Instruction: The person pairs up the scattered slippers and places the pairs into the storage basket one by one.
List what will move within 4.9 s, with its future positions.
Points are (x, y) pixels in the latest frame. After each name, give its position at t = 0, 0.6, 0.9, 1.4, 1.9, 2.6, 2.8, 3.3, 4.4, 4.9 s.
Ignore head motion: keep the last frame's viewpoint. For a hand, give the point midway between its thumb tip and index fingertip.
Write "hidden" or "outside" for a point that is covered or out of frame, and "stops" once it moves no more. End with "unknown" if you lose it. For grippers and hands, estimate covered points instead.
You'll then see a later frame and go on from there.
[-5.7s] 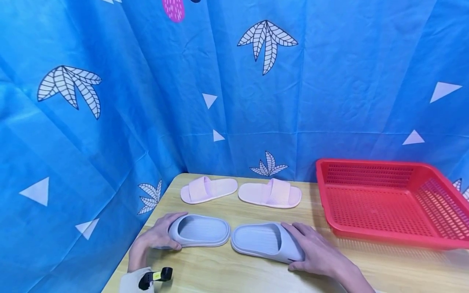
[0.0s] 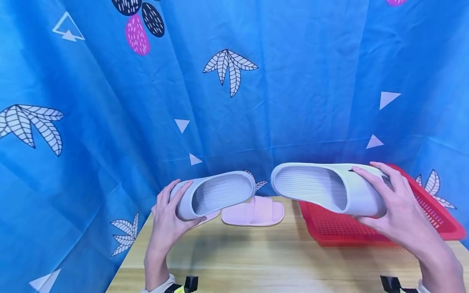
gray slide slipper: (213, 195) (218, 194) (221, 195) (224, 195) (228, 196) (231, 197) (232, 198) stops
gray slide slipper: (333, 187) (328, 186) (326, 186) (321, 190) (319, 191) (313, 191) (311, 192) (309, 197) (301, 199) (294, 201)
left hand: (195, 202) (201, 200) (203, 201) (208, 201) (213, 202) (216, 203) (217, 203) (219, 204) (223, 204) (226, 205)
right hand: (354, 197) (348, 194) (346, 195) (341, 198) (339, 198) (337, 198) (336, 199) (333, 201) (325, 204) (319, 207)

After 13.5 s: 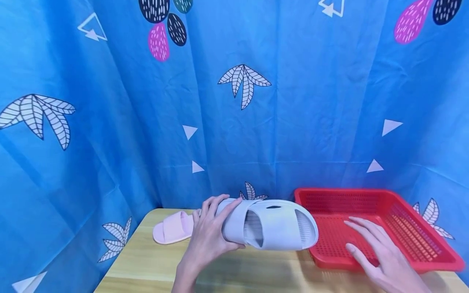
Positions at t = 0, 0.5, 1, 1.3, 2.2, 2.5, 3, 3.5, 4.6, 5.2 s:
gray slide slipper: (240, 221) (242, 217) (241, 213) (246, 214) (242, 215) (243, 215) (251, 215) (262, 217) (303, 212) (332, 211)
gray slide slipper: (270, 225) (269, 221) (268, 218) (270, 218) (266, 218) (268, 219) (276, 216) (287, 214) (332, 199) (360, 207)
left hand: (241, 223) (241, 220) (240, 217) (242, 218) (240, 218) (241, 219) (248, 218) (257, 219) (295, 211) (318, 211)
right hand: (340, 236) (358, 243) (372, 249) (379, 251) (379, 253) stops

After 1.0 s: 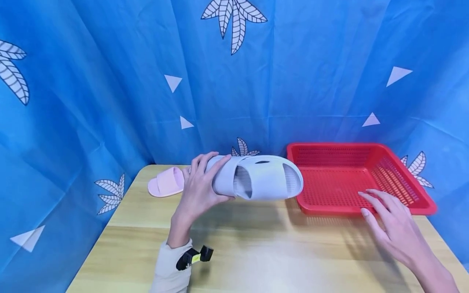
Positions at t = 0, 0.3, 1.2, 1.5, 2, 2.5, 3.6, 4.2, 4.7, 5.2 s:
gray slide slipper: (231, 176) (235, 177) (231, 177) (232, 178) (240, 177) (251, 178) (292, 172) (322, 170) (330, 174) (335, 176)
gray slide slipper: (259, 178) (261, 179) (257, 179) (259, 179) (267, 177) (278, 174) (325, 159) (352, 166) (360, 170) (363, 174)
left hand: (230, 179) (233, 179) (231, 179) (232, 180) (239, 179) (248, 179) (286, 172) (310, 170) (318, 174) (322, 176)

